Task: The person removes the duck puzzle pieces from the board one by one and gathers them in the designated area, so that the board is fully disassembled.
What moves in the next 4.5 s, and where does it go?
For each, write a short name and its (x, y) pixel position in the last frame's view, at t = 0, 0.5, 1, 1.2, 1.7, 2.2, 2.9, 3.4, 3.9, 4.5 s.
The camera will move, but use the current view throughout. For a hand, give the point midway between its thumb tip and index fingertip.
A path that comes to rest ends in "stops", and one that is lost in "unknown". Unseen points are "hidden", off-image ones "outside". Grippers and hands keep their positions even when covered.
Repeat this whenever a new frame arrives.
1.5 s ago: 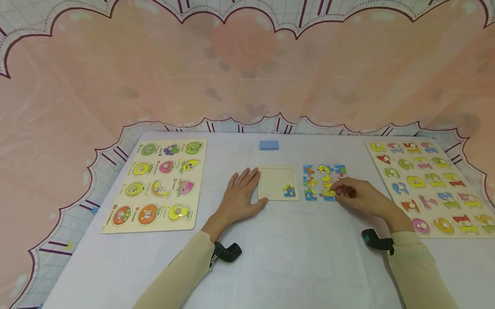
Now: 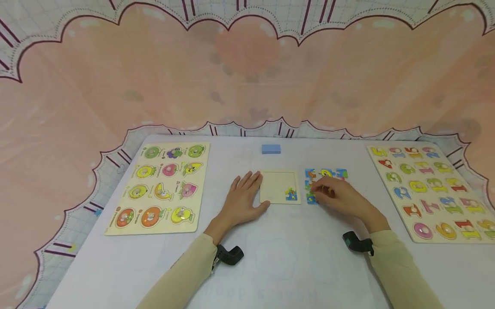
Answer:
blue and yellow duck puzzle corner piece: (291, 195) (291, 195) (291, 195) (291, 194) (290, 194) (292, 193) (307, 193) (316, 192) (327, 194) (343, 197)
right hand: (309, 194) (294, 192) (287, 192) (285, 194) (285, 194) (287, 189) (302, 188) (312, 186) (322, 187) (338, 190)

